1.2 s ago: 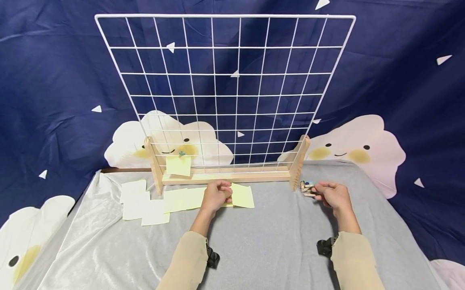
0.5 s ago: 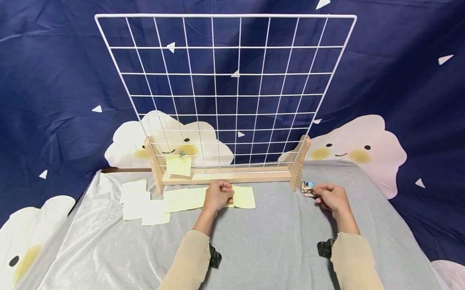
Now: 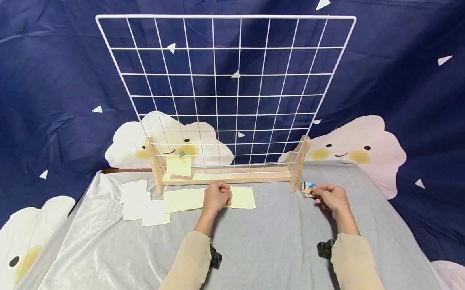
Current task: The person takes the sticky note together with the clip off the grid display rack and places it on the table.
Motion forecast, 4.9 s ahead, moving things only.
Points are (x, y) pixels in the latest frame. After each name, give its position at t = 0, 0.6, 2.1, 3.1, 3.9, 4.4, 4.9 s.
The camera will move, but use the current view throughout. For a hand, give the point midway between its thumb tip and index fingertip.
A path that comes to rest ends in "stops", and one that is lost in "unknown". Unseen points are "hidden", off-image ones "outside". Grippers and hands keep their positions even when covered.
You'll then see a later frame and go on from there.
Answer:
left hand: (236, 193) (232, 188) (197, 179) (183, 174) (179, 171) stops
right hand: (318, 188) (319, 182) (275, 171) (234, 164) (206, 159) (197, 155) (187, 153)

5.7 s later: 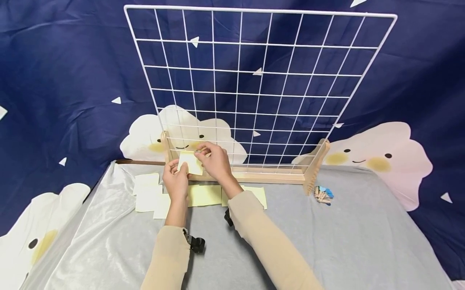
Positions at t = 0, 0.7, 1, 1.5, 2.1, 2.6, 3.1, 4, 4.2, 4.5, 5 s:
yellow sticky note: (190, 163) (191, 163) (194, 163) (201, 165) (211, 167) (217, 170) (222, 171) (229, 173) (231, 172) (236, 176) (242, 178)
wooden clip with green decoration: (198, 151) (199, 149) (202, 149) (214, 147) (231, 150) (248, 155) (264, 161) (292, 167) (295, 167) (300, 167) (310, 170)
left hand: (189, 161) (188, 163) (189, 163) (196, 165) (205, 167) (211, 170) (216, 171) (224, 175) (226, 175) (231, 178) (237, 180)
right hand: (201, 151) (204, 149) (205, 149) (219, 148) (239, 151) (255, 154) (274, 160) (301, 166) (304, 166) (309, 167) (319, 169)

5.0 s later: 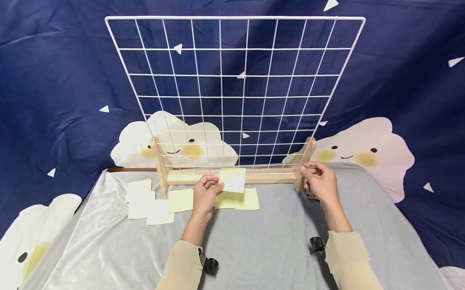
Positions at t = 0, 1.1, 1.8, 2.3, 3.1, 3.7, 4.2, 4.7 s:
yellow sticky note: (232, 180) (242, 182) (250, 186) (256, 189) (264, 192) (267, 194) (269, 197) (272, 199)
wooden clip with green decoration: (299, 168) (312, 174) (316, 176) (318, 179) (316, 186) (314, 189) stops
left hand: (228, 182) (236, 182) (244, 185) (250, 189) (258, 190) (261, 191) (264, 194) (264, 197)
right hand: (307, 167) (323, 173) (327, 174) (328, 178) (326, 184) (324, 188) stops

